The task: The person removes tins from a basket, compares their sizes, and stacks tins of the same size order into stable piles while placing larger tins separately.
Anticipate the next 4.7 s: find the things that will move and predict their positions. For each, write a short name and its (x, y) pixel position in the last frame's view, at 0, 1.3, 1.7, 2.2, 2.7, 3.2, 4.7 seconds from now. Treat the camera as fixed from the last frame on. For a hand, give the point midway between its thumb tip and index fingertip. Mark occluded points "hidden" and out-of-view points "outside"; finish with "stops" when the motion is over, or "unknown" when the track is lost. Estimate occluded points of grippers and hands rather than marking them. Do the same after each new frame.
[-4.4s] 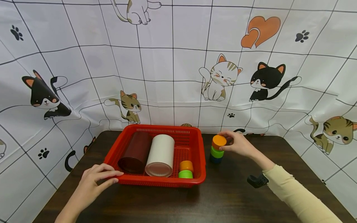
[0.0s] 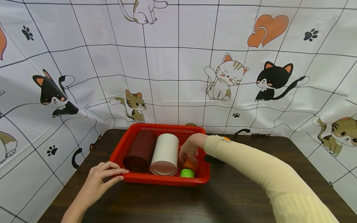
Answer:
small orange tin: (190, 165) (193, 144) (202, 138) (213, 134) (223, 134) (226, 136) (225, 139)
right hand: (188, 164) (190, 144) (197, 137) (207, 133) (218, 133) (221, 135) (212, 133)

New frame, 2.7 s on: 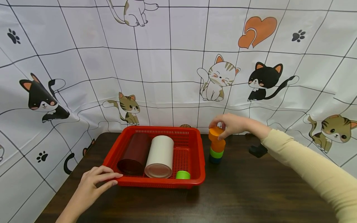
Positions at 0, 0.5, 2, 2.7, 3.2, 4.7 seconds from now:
right hand: (212, 134) (215, 136) (206, 134) (184, 147) (179, 159) (179, 175)

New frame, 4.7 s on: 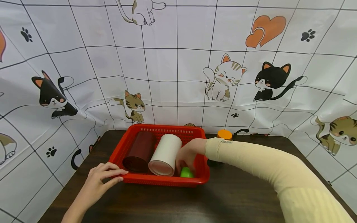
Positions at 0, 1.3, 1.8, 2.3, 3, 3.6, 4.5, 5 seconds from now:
small green tin: (187, 173) (193, 149) (201, 135) (215, 128) (226, 126) (227, 129) stops
right hand: (184, 174) (189, 149) (197, 136) (209, 128) (220, 126) (221, 128) (221, 129) (215, 125)

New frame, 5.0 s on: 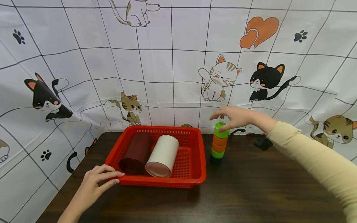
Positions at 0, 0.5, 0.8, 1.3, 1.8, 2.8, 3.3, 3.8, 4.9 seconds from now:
right hand: (211, 126) (180, 132) (165, 141) (155, 156) (155, 166) (160, 166) (160, 166) (159, 166) (155, 157)

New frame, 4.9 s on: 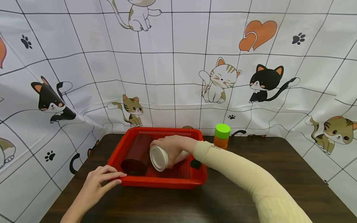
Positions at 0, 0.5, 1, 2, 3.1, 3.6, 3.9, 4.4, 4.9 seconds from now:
large white tin: (169, 154) (168, 148) (171, 141) (192, 120) (255, 112) (259, 127) (254, 136) (250, 146) (248, 151)
right hand: (157, 158) (159, 146) (167, 133) (193, 108) (257, 101) (262, 117) (258, 127) (253, 136) (249, 141)

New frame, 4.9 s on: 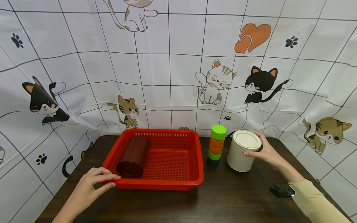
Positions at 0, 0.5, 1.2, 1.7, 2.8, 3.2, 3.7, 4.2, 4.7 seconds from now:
large white tin: (243, 151) (242, 154) (240, 155) (239, 157) stops
right hand: (244, 142) (244, 145) (243, 146) (242, 147) (244, 146) (246, 139) (238, 117) (203, 107) (162, 118)

